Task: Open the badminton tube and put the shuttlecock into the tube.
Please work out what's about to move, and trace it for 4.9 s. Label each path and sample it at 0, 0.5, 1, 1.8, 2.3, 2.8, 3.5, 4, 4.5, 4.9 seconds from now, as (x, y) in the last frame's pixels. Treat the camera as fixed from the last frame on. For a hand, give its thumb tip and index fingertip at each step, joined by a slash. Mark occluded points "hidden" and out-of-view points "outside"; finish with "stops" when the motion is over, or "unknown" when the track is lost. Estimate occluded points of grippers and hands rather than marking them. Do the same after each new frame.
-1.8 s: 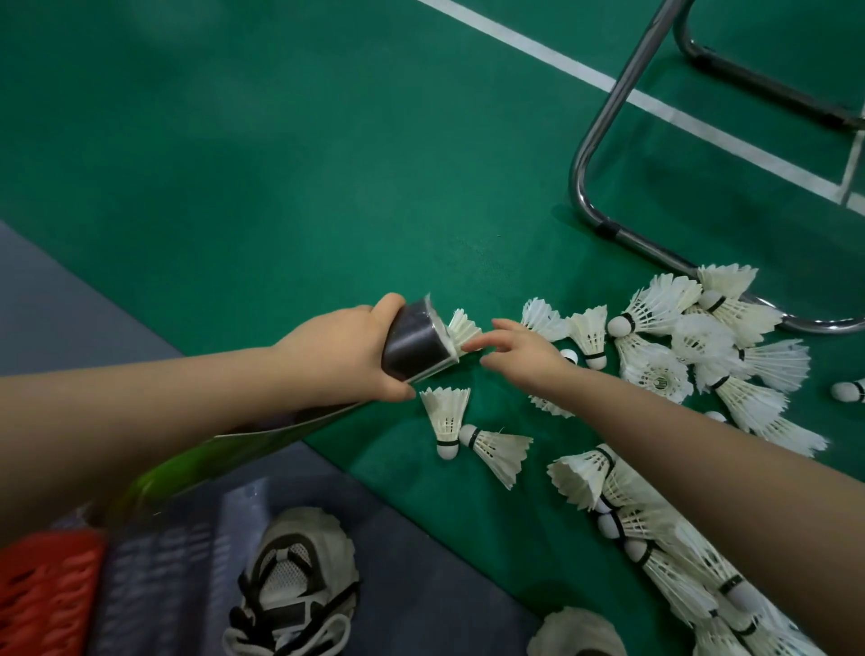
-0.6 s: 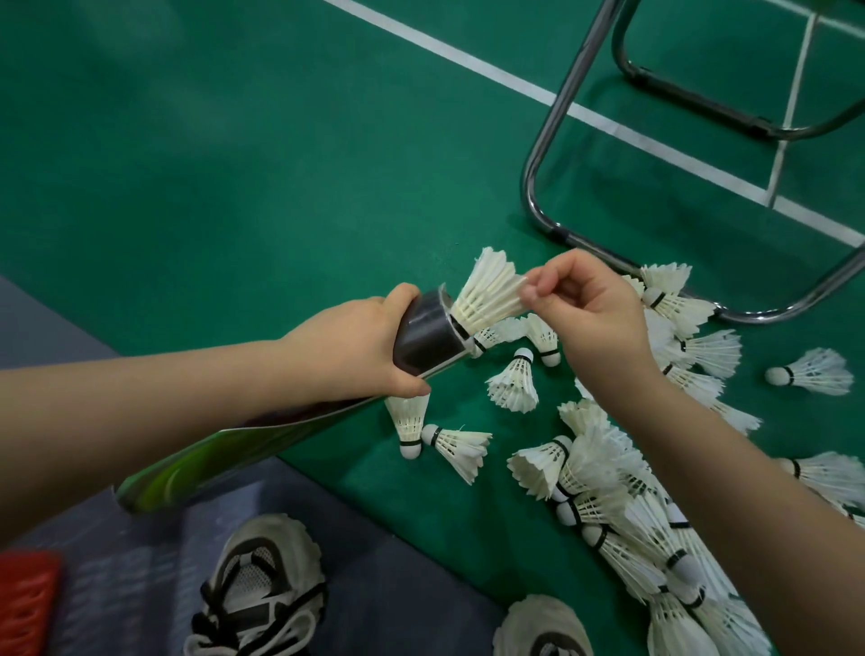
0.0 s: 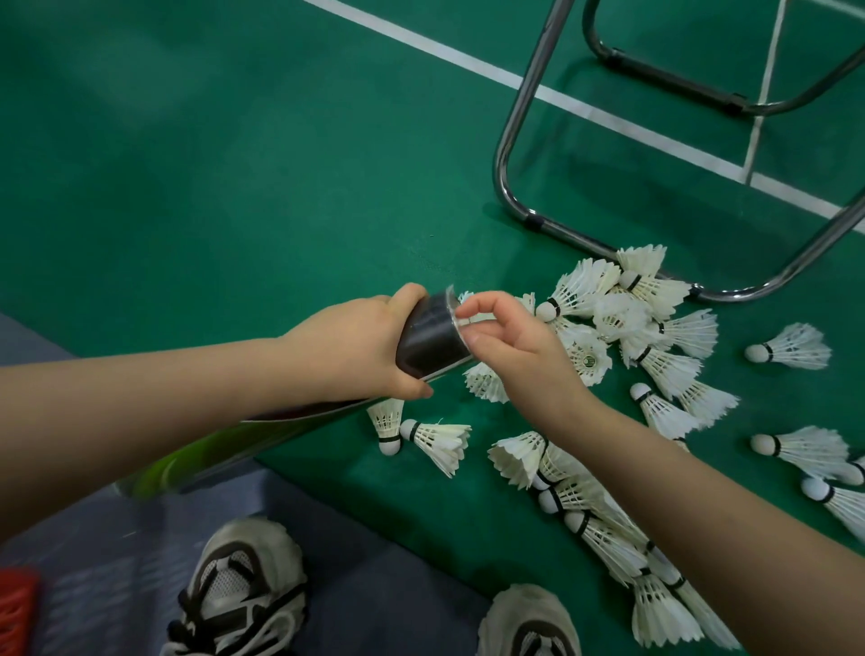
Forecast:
green shuttlecock tube with dark top: (291, 410) (283, 416) (224, 407) (185, 425) (235, 413) (283, 420) (303, 403) (310, 400) (466, 326) (512, 303)
white feather shuttlecock: (387, 423) (387, 423) (387, 423) (420, 338) (387, 309) hidden hidden hidden hidden hidden
white feather shuttlecock: (438, 442) (438, 442) (438, 442) (438, 442) (438, 442) (438, 442) (438, 440) (550, 314) (623, 155) (663, 102)
left hand: (435, 387)/(426, 304) (401, 415)/(411, 333) (360, 372)/(345, 289) (327, 379)/(311, 299) (376, 382)/(365, 299) (422, 411)/(419, 327) (439, 382)/(430, 294) (448, 382)/(438, 295) (617, 284)/(591, 166) (663, 237)/(638, 114)
right hand: (461, 332)/(453, 322) (429, 426)/(379, 385) (435, 407)/(436, 384) (449, 332)/(444, 349) (404, 320)/(394, 332) (414, 395)/(391, 391) (451, 467)/(432, 446) (576, 311)/(575, 301) (637, 183)/(622, 166) (625, 184)/(614, 188)

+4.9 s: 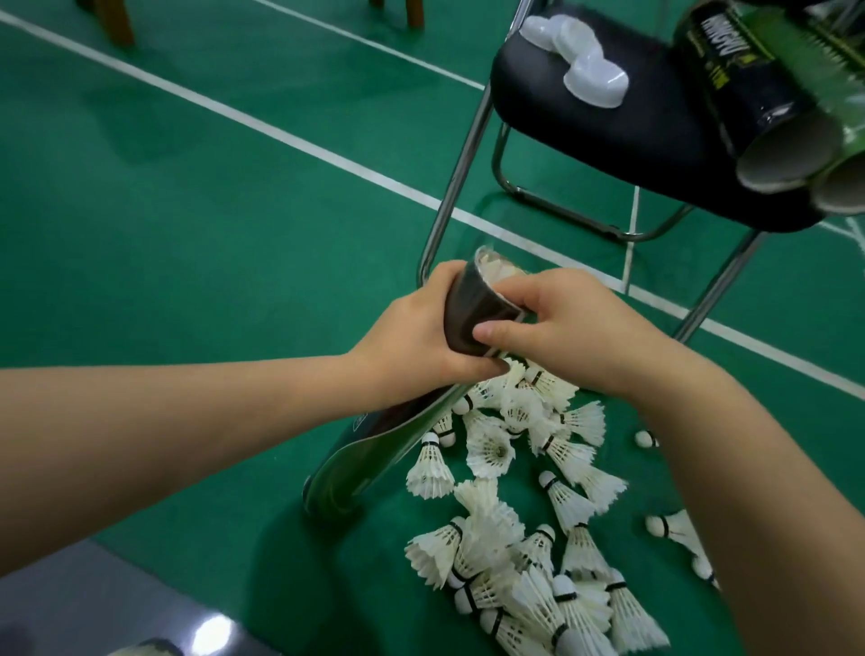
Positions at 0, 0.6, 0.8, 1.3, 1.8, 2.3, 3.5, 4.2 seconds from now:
green shuttlecock tube with dark top: (399, 413) (432, 356) (439, 331) (448, 311) (440, 299) (447, 302) (453, 312) (452, 321)
white plastic tube lid: (596, 81) (596, 81) (596, 81) (596, 81) (590, 78) (589, 100) (485, 187) (471, 180)
white feather shuttlecock: (497, 269) (485, 224) (488, 225) (477, 179) hidden hidden hidden hidden
left hand: (508, 362)/(485, 274) (498, 305)/(482, 227) (491, 291)/(474, 210) (484, 238)/(454, 187) (488, 238)/(433, 172) (499, 241)/(446, 174) (507, 260)/(455, 191) (512, 256)/(466, 191)
right hand: (469, 327)/(465, 329) (455, 266)/(458, 257) (459, 265)/(451, 267) (444, 216)/(446, 197) (574, 125)/(592, 59) (579, 126)/(603, 92) (506, 144)/(473, 128) (436, 185)/(445, 147)

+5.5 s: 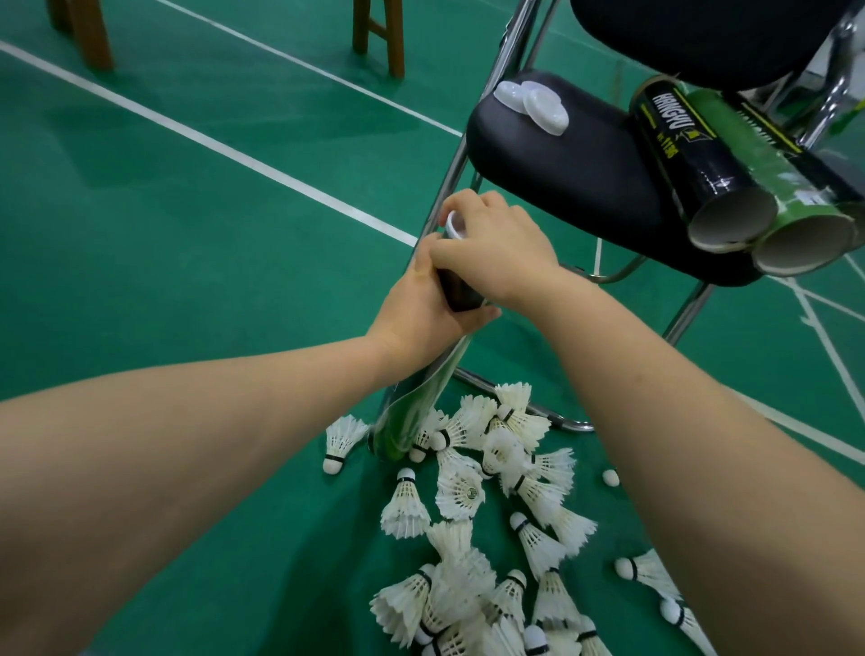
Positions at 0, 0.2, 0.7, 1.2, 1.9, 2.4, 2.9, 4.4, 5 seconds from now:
green shuttlecock tube with dark top: (426, 368) (426, 368) (436, 342) (437, 342) (419, 334) (418, 332) (421, 342) hidden outside
white plastic tube lid: (456, 226) (452, 226) (483, 233) (471, 229) (457, 217) (453, 212) (450, 237) hidden outside
left hand: (494, 303)/(456, 239) (489, 300)/(456, 240) (464, 189)/(482, 219) (453, 208)/(474, 197) (453, 215)/(460, 195) (440, 223)/(450, 190) (432, 212)/(453, 204) unknown
right hand: (431, 238)/(438, 209) (431, 233)/(439, 210) (505, 219)/(493, 208) (480, 220)/(471, 224) (450, 219)/(468, 191) (452, 223)/(462, 195) (460, 226)/(444, 223) unknown

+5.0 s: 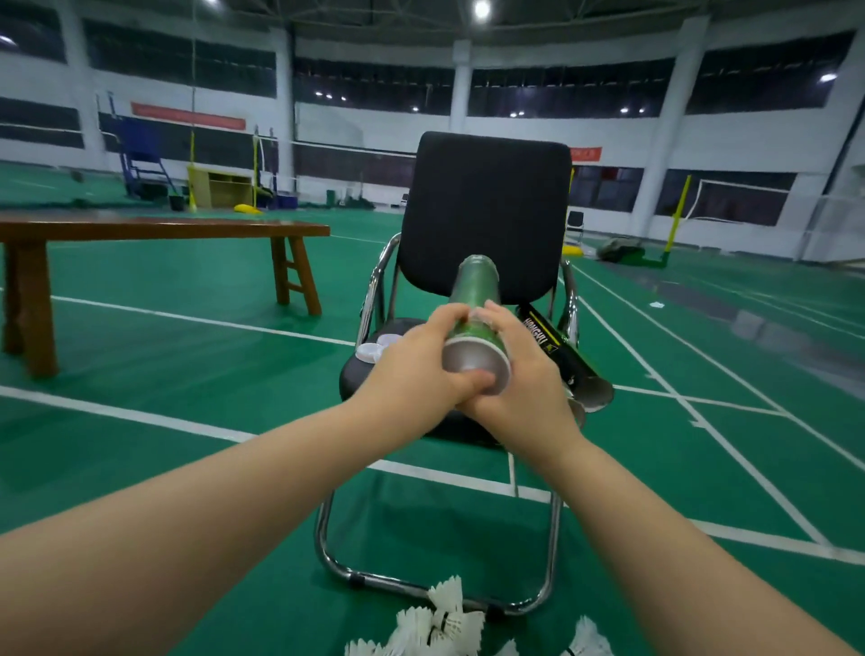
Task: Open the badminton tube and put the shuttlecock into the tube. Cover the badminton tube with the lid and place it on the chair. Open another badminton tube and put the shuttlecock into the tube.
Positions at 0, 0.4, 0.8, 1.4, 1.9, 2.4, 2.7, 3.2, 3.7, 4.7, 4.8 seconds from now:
green shuttlecock tube with dark top: (476, 308) (446, 346) (446, 364) (454, 363) (454, 363) (454, 363) (454, 363) hidden hidden hidden hidden
white plastic tube lid: (476, 363) (442, 392) (445, 411) (464, 409) (464, 409) (464, 409) (464, 409) hidden hidden hidden hidden
black tube with yellow lettering: (489, 366) (489, 366) (489, 366) (498, 358) (396, 306) outside outside outside outside outside outside
white feather shuttlecock: outside outside outside outside outside outside outside outside (305, 651) hidden hidden
left hand: (491, 368)/(477, 303) (450, 396)/(432, 362) (445, 404)/(436, 373) (488, 438)/(483, 356) (443, 372)/(454, 293) outside/(169, 530) outside/(171, 619) outside/(252, 630) outside/(242, 652) outside outside
right hand: (437, 385)/(461, 309) (433, 404)/(427, 352) (460, 434)/(465, 376) (503, 431)/(506, 383) (425, 392)/(439, 335) outside/(121, 595) outside outside (322, 626)/(318, 655) outside outside

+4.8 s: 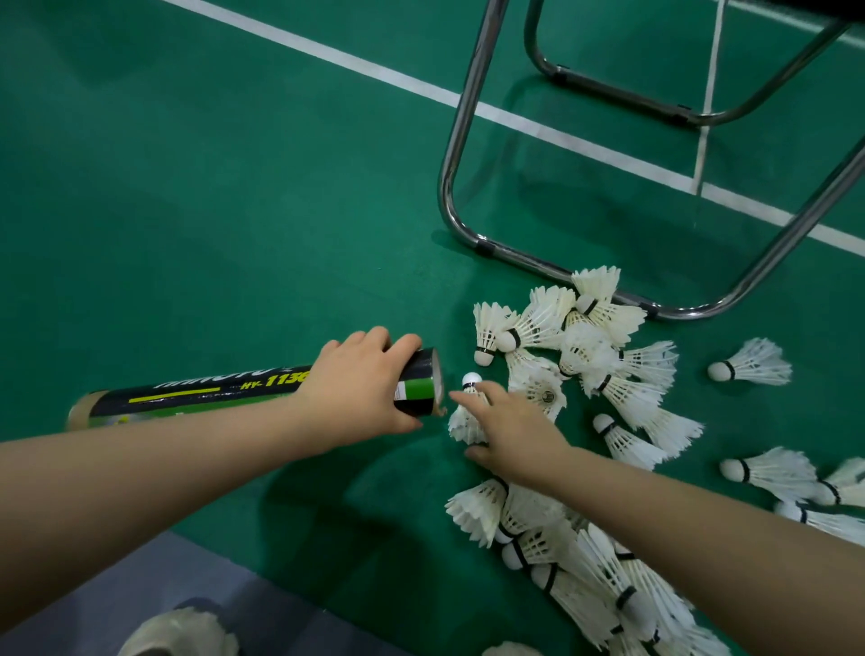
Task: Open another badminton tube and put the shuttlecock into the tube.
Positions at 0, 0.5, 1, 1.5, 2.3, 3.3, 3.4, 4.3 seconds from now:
black tube with yellow lettering: (257, 399) (254, 387) (271, 394) (276, 402) (272, 385) (272, 389) (271, 389) (290, 390)
white feather shuttlecock: (469, 413) (478, 370) (448, 374) hidden hidden hidden hidden hidden
white feather shuttlecock: (489, 330) (489, 330) (489, 330) (489, 330) (481, 342) (470, 333) stops
white feather shuttlecock: (537, 322) (537, 322) (537, 322) (537, 322) (537, 322) (525, 340) (522, 342) (479, 336)
left hand: (428, 414)/(419, 338) (423, 398)/(410, 328) (436, 406)/(428, 334) (448, 423)/(440, 344) (440, 395)/(426, 323) (435, 397)/(421, 326) (434, 398)/(421, 328) (457, 389)/(438, 322)
right hand: (467, 440)/(449, 386) (489, 395)/(491, 374) (450, 380)/(456, 377) (432, 438)/(421, 423) (485, 320)/(494, 334) (520, 338)/(535, 314) (525, 336)/(527, 316) (462, 363)/(493, 320)

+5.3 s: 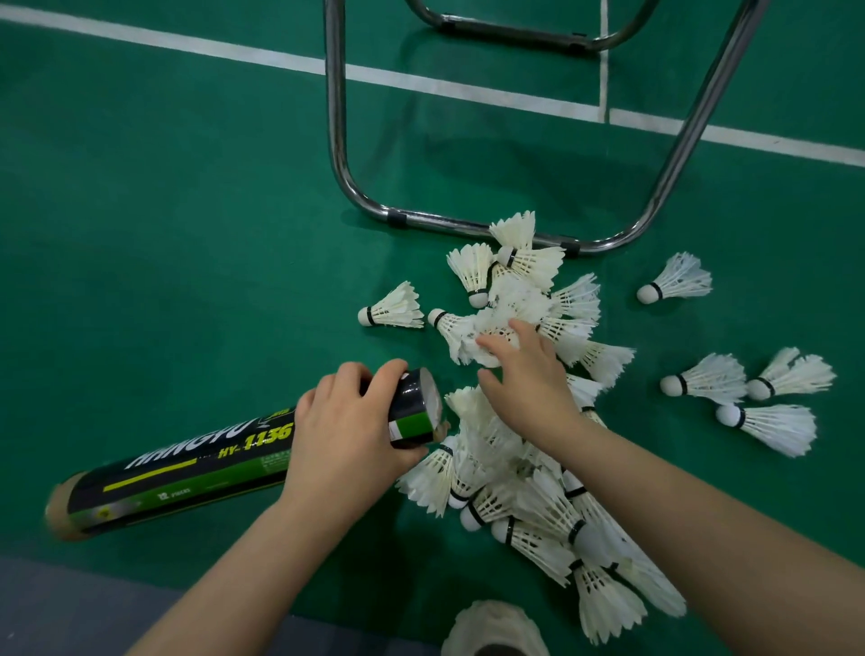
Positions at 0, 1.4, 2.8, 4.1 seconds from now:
black tube with yellow lettering: (246, 456) (247, 452) (273, 444) (267, 437)
left hand: (425, 449)/(399, 370) (421, 434)/(395, 355) (458, 410)/(424, 333) (454, 399)/(417, 323)
right hand: (485, 364)/(480, 333) (518, 322)/(506, 323) (509, 349)/(491, 331) (400, 386)/(386, 392)

